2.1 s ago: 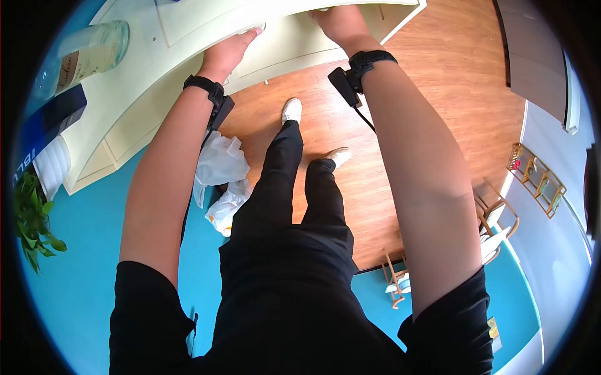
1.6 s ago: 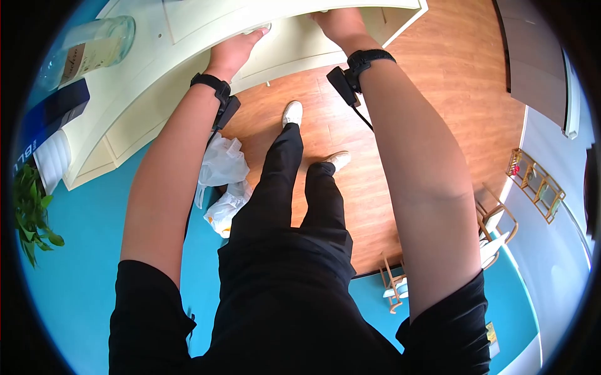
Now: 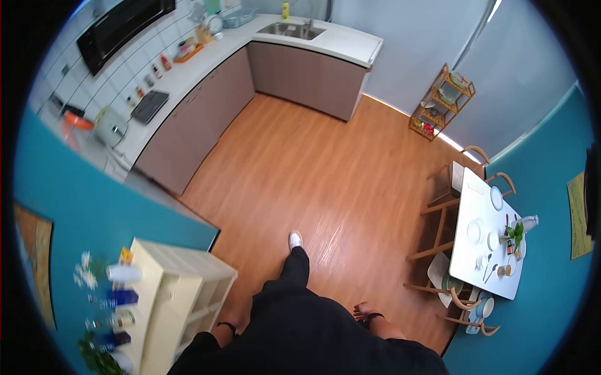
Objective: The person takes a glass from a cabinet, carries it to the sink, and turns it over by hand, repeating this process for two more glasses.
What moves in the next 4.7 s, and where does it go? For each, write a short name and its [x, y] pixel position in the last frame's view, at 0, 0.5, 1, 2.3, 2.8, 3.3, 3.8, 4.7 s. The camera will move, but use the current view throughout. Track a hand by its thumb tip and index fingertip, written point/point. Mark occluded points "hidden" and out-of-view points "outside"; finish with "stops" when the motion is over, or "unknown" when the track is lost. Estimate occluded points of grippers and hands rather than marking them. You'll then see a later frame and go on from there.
ribbed clear stemmed glass: hidden hidden hidden [304, 33] [305, 46] [293, 20] outside outside
left hand: [242, 311]/[238, 311] [269, 156]/[269, 159] [264, 157]/[259, 162] [263, 34]/[262, 36] [261, 26]/[262, 28] [274, 15]/[275, 17] outside/[299, 3] outside
right hand: [355, 305]/[353, 309] [365, 201]/[363, 203] [362, 167]/[364, 168] [299, 35]/[300, 37] [300, 50]/[301, 52] [295, 21]/[295, 23] outside outside

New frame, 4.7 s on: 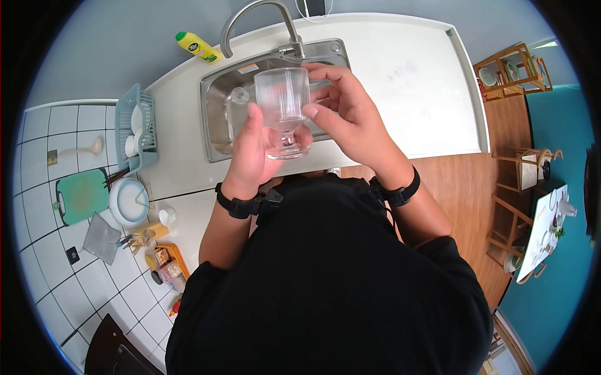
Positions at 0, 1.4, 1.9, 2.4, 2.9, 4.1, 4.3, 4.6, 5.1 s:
ribbed clear stemmed glass: [284, 108] [336, 84] [330, 88] [324, 96] [316, 109] [336, 93] [338, 93] [320, 103] [295, 97]
left hand: [249, 104]/[296, 95] [315, 132]/[314, 103] [329, 121]/[313, 110] [311, 113]/[309, 108] [305, 115]/[302, 112] [333, 145]/[324, 110] [342, 148]/[325, 98] [330, 138]/[300, 73] [295, 88]/[295, 71]
right hand: [305, 112]/[310, 82] [360, 75]/[322, 80] [360, 79]/[322, 85] [351, 78]/[315, 87] [333, 85]/[297, 105] [354, 117]/[361, 43] [352, 127]/[363, 47] [337, 130]/[334, 71] [299, 95]/[302, 83]

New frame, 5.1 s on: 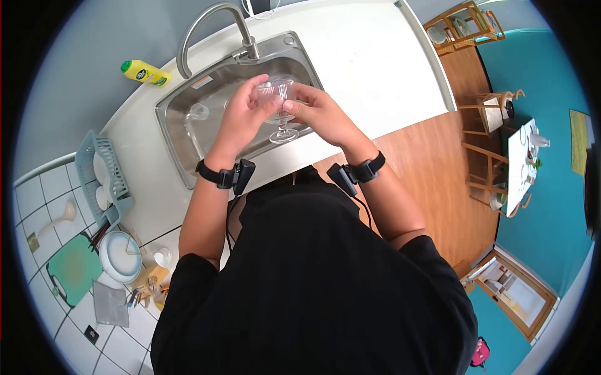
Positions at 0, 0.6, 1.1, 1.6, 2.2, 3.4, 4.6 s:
dimpled clear stemmed glass: [198, 112] [198, 112] [198, 112] [198, 110] [206, 130] [216, 160] [221, 141]
left hand: [278, 98]/[269, 79] [279, 110]/[272, 97] [244, 102]/[233, 87] [206, 111]/[194, 104] [173, 126]/[201, 112] [168, 145]/[213, 129] [233, 173]/[194, 114]
right hand: [285, 105]/[280, 90] [347, 192]/[350, 187] [339, 214]/[339, 214] [345, 203]/[345, 204] [237, 157]/[238, 94] [253, 188]/[243, 121] [231, 138]/[217, 161]

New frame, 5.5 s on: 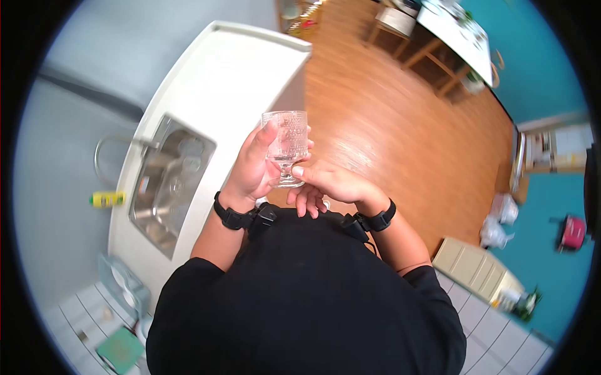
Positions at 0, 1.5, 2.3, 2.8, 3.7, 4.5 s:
dimpled clear stemmed glass: [285, 144] [554, 188] [548, 240] [525, 266] [495, 280] hidden
left hand: [267, 123]/[297, 121] [560, 182]/[553, 189] [546, 237]/[545, 244] [524, 262]/[522, 268] [497, 278]/[494, 282] [512, 248]/[511, 248]
right hand: [295, 166]/[293, 202] [474, 233]/[473, 232] [551, 239]/[548, 243] [528, 262]/[524, 266] [519, 238]/[516, 236] [517, 206]/[515, 204]

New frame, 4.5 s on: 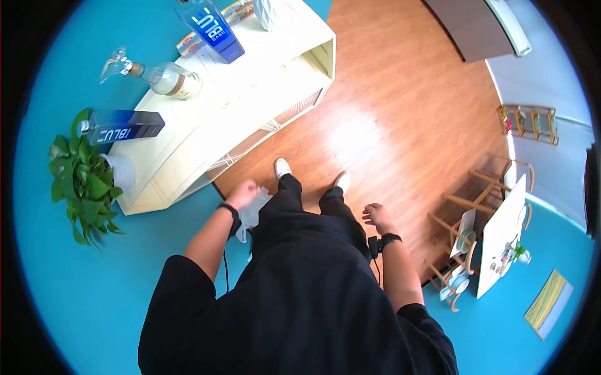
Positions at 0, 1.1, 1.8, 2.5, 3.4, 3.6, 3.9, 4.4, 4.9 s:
left hand: [257, 190]/[253, 191] [356, 120]/[353, 124] [394, 39]/[389, 38] outside outside outside outside outside outside
right hand: [366, 207]/[364, 208] [451, 178]/[446, 180] [469, 105]/[466, 105] [482, 28]/[480, 30] [481, 6]/[479, 6] [482, 5]/[480, 6] [476, 5]/[474, 5] outside outside

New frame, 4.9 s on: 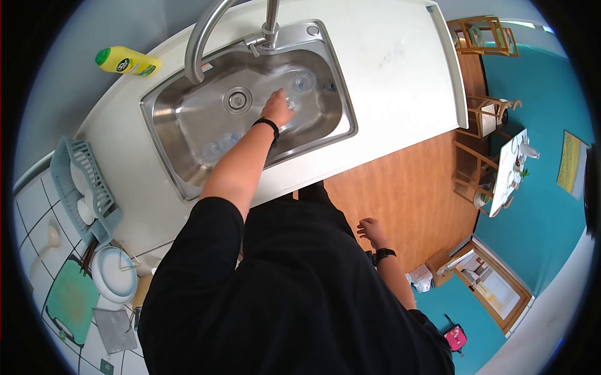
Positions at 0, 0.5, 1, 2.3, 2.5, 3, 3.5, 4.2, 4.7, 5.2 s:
ribbed clear stemmed glass: [290, 103] [263, 137] [357, 196] [435, 269] [425, 252] [448, 270] [447, 270] [435, 248] [453, 237] [447, 244]
left hand: [292, 111]/[283, 90] [233, 133]/[252, 111] [336, 215]/[314, 148] [439, 316]/[423, 241] [432, 296]/[411, 229] [451, 331]/[460, 257] [451, 351]/[462, 247] [440, 307]/[428, 232] [431, 274]/[430, 208] [421, 267]/[420, 204]
right hand: [361, 222]/[358, 224] [351, 182]/[352, 178] [370, 238]/[377, 167] [436, 275]/[449, 225] [413, 253]/[436, 230] [471, 233]/[435, 254] [468, 202]/[436, 268] [417, 238]/[447, 223] [473, 203]/[514, 216] [475, 228]/[497, 237]

